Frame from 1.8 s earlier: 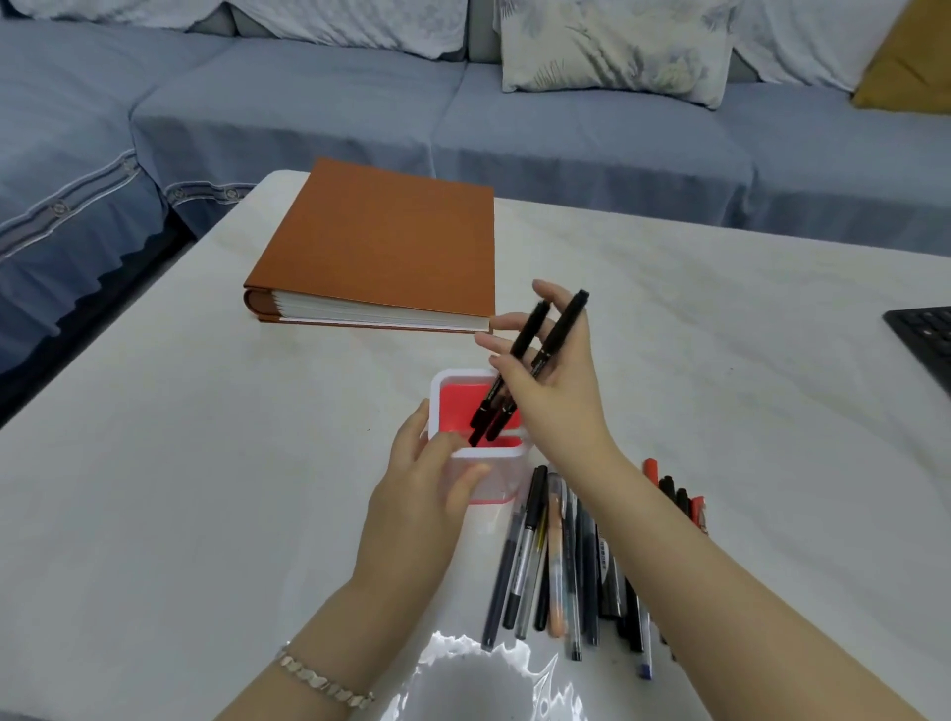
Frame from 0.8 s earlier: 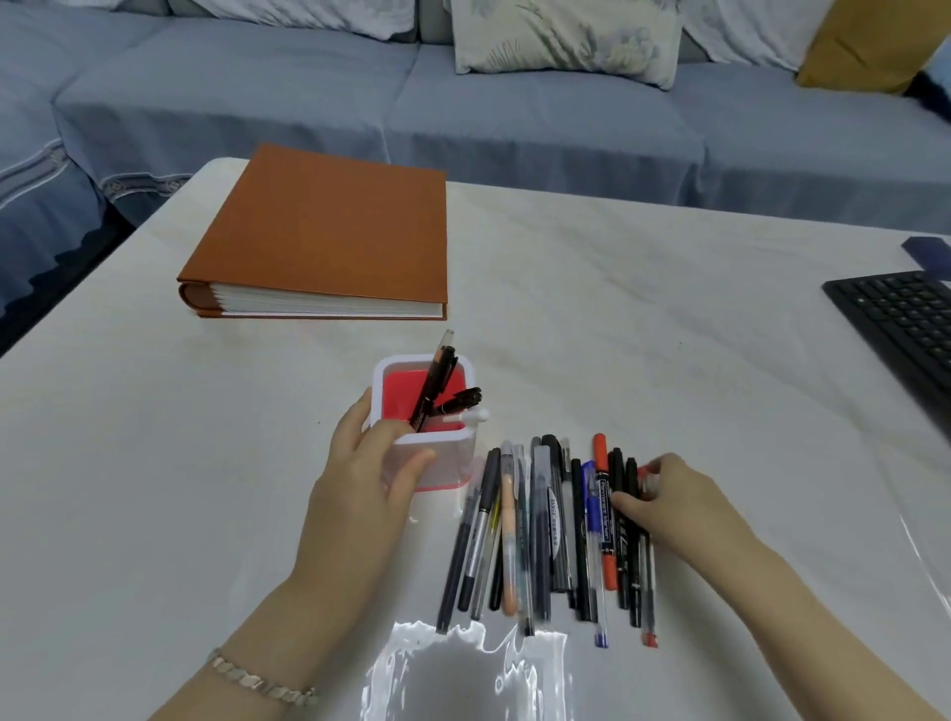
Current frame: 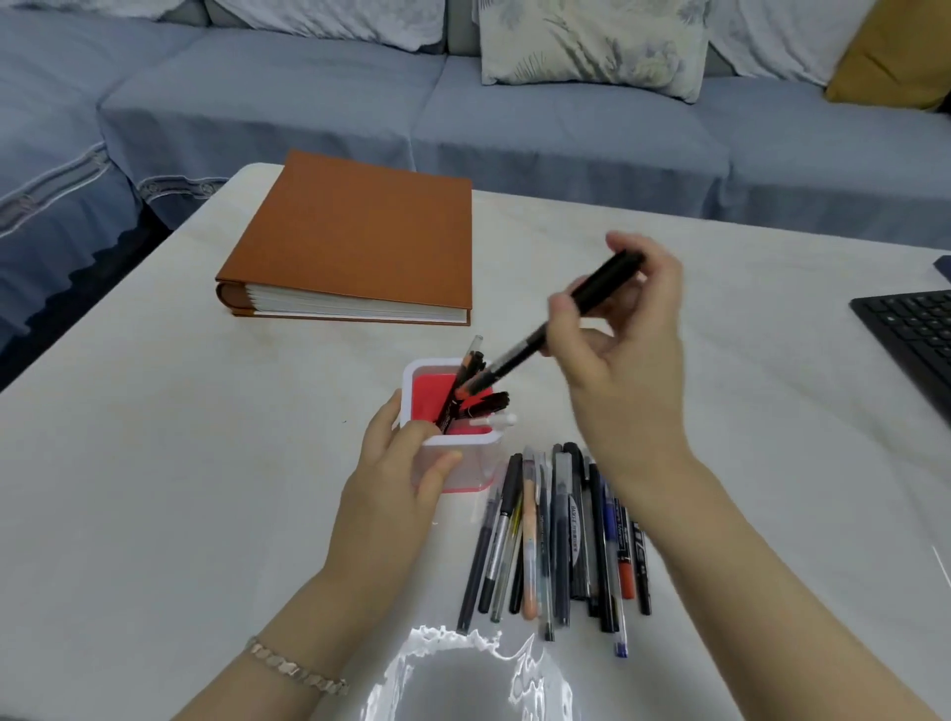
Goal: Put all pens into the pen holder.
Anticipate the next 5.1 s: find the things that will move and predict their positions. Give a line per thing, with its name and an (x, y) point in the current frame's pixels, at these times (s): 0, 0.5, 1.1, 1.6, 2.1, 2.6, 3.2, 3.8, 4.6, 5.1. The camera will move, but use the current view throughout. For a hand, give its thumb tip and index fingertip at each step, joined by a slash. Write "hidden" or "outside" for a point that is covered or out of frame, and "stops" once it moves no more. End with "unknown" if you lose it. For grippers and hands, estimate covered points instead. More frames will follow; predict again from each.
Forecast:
red gel pen and black pen bunch: (550, 324) (478, 401) (478, 401) (478, 401) (478, 401) (478, 401) (478, 401) hidden hidden hidden
red marker and black marker pair: (633, 550) (633, 550) (642, 528) (606, 310) (460, 397) (466, 383) stops
blue pen and black pen pair: (609, 553) (609, 553) (609, 553) (609, 553) (609, 553) (610, 561) (611, 327) (463, 382) (466, 395) (466, 395)
thick black marker and clear pen bunch: (581, 525) (581, 525) (581, 525) (581, 525) (581, 525) (581, 525) (581, 525) (581, 525) (580, 523) (627, 526)
dark gray pen: hidden hidden hidden hidden hidden hidden hidden hidden (559, 522) (600, 538)
right hand: (546, 296)/(594, 234) (587, 390)/(583, 356) (611, 506)/(637, 493) (609, 302)/(677, 218) (481, 371)/(471, 347) (587, 511)/(610, 495) (614, 272)/(623, 265) (461, 372)/(487, 305) (552, 498)/(591, 479) (589, 497)/(612, 510)

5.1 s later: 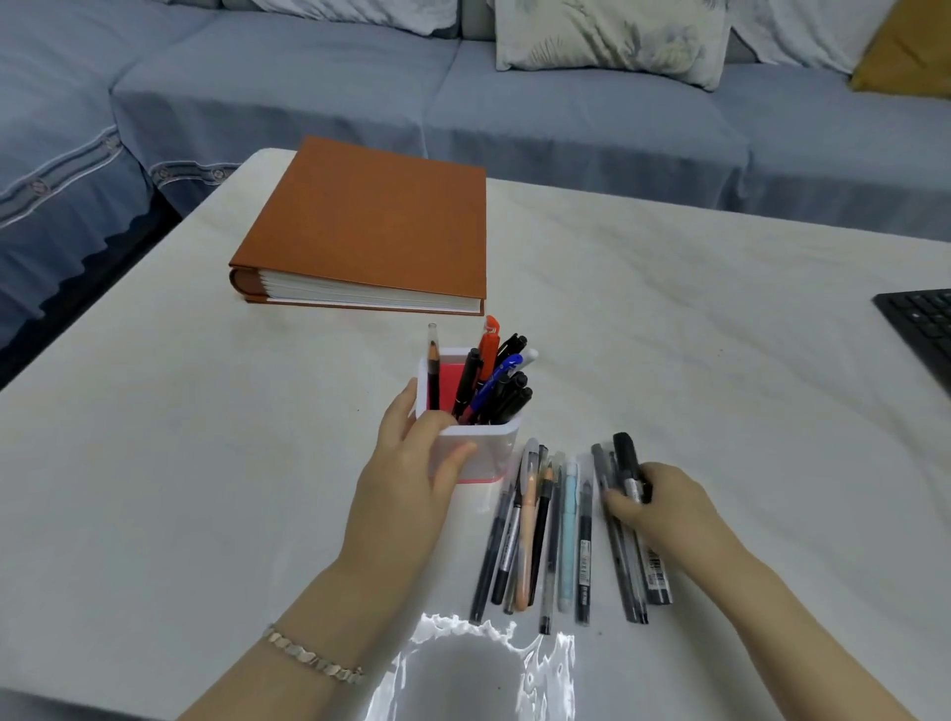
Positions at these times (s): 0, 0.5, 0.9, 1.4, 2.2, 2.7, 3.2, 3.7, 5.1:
white pen holder with red base: (470, 419) (470, 419) (470, 419) (469, 421) (706, 467) (710, 467) (721, 480) (704, 476) (702, 470)
thick black marker and clear pen bunch: (642, 520) (602, 295) (525, 353) (741, 448) (741, 448) (741, 448) hidden hidden hidden
gray pen and peach pen pair: (510, 538) (510, 538) (510, 538) (510, 538) (500, 520) (508, 432) (700, 382) hidden (720, 424)
black-capped pen and yellow pen pair: (513, 535) (513, 535) (513, 535) (513, 535) (513, 535) (513, 535) (513, 535) (513, 535) (527, 468)
dark gray pen: (615, 532) (633, 547) stops
left hand: (463, 437)/(464, 423) (465, 435)/(462, 422) (468, 439)/(459, 423) (465, 434)/(470, 426) (514, 497)/(495, 477) (515, 435)/(520, 445) (738, 390)/(761, 356) (781, 369)/(829, 343) (529, 490)/(518, 473)
right hand: (603, 491)/(628, 505) (582, 254)/(600, 236) (498, 322)/(572, 235) (478, 426)/(557, 298) (688, 494)/(748, 440) (688, 496)/(756, 451) (682, 489)/(740, 434) (681, 491)/(744, 434) (684, 489)/(743, 423)

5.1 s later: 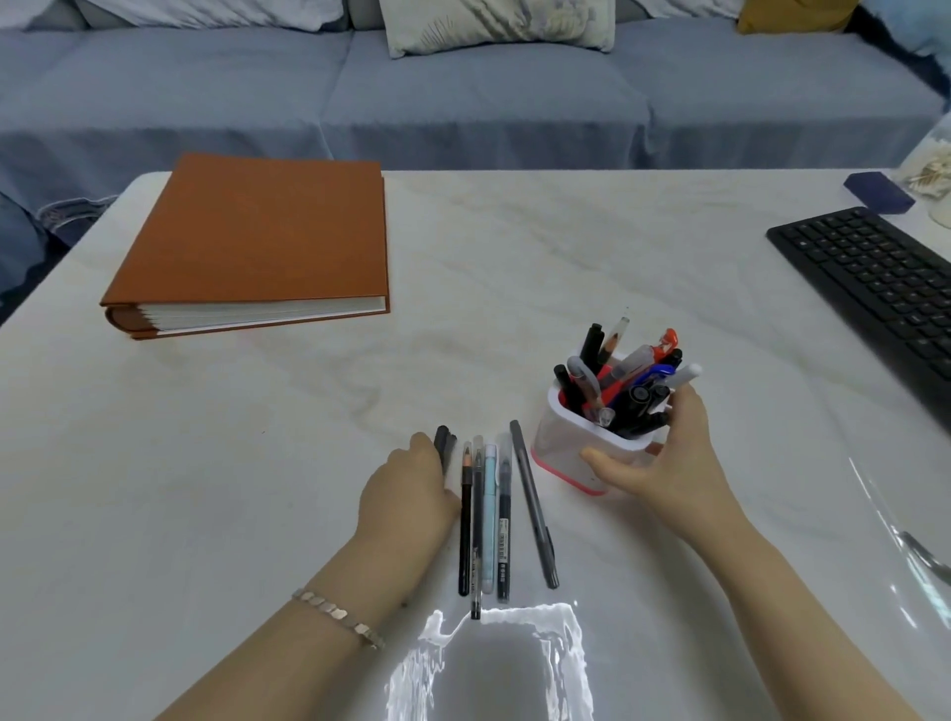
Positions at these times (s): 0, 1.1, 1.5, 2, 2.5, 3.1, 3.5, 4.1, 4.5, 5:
black-capped pen and yellow pen pair: (441, 458) (595, 373) (588, 373) (588, 373) (588, 373) hidden hidden hidden hidden hidden
black pencil and clear pen pair: (471, 525) (471, 525) (471, 525) (455, 513) (494, 293) (588, 351) (586, 393) hidden hidden hidden
light blue pen and black pen pair: (496, 519) (496, 519) (496, 519) (496, 519) (496, 519) (496, 519) (496, 519) (441, 350) (588, 342) (592, 345)
left hand: (442, 479)/(429, 465) (595, 340)/(623, 304) (495, 428)/(466, 365) (461, 474)/(449, 465) (495, 269)/(511, 251) (601, 356)/(617, 269) (523, 419)/(493, 359) (457, 358)/(466, 347) (613, 355)/(627, 339) (616, 356)/(637, 261)

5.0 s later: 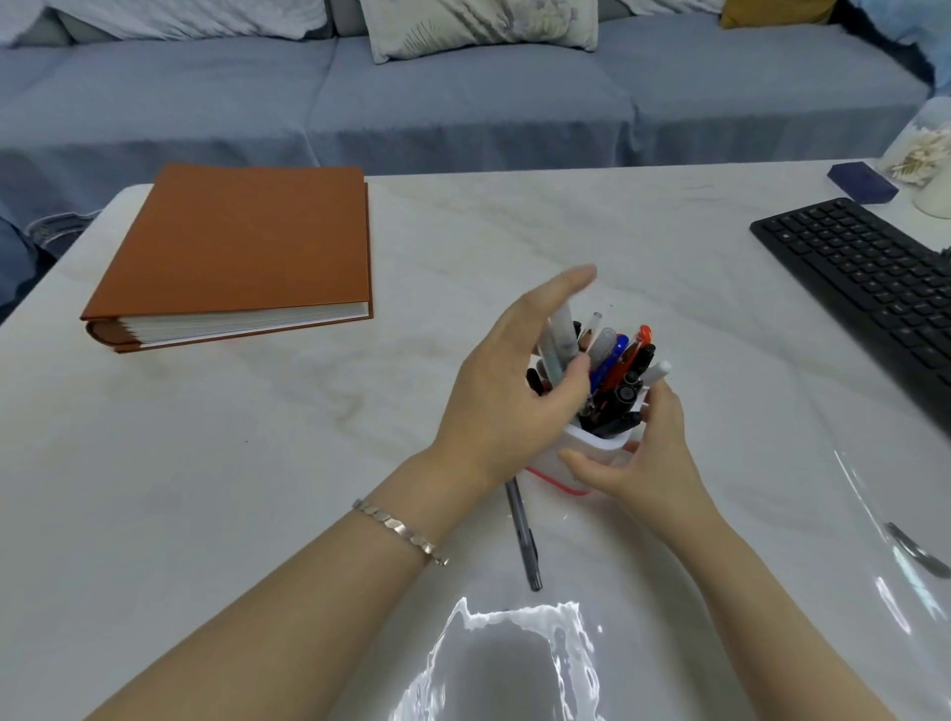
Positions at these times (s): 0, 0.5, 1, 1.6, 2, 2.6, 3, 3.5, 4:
white pen holder with red base: (587, 440) (592, 442) (579, 431) (579, 430) (577, 429) (584, 434) (585, 428) (510, 437) (358, 320)
light blue pen and black pen pair: (559, 346) (576, 375) (587, 394) stops
dark gray pen: (522, 531) (522, 531) (522, 531) (425, 383) (397, 378) (560, 370) hidden hidden hidden
left hand: (586, 356)/(599, 260) (586, 373)/(609, 329) (485, 366)/(488, 329) (414, 391)/(432, 370) (441, 364)/(442, 342) (565, 368)/(574, 346) (548, 376)/(581, 311) (484, 429)/(478, 368) (331, 309)/(326, 278)
right hand: (562, 451)/(610, 367) (561, 449)/(603, 367) (563, 450)/(614, 366) (561, 451)/(610, 366) (561, 449)/(613, 367) (563, 451)/(615, 362) (557, 452)/(618, 362) (514, 462)/(554, 364) (362, 331)/(365, 245)

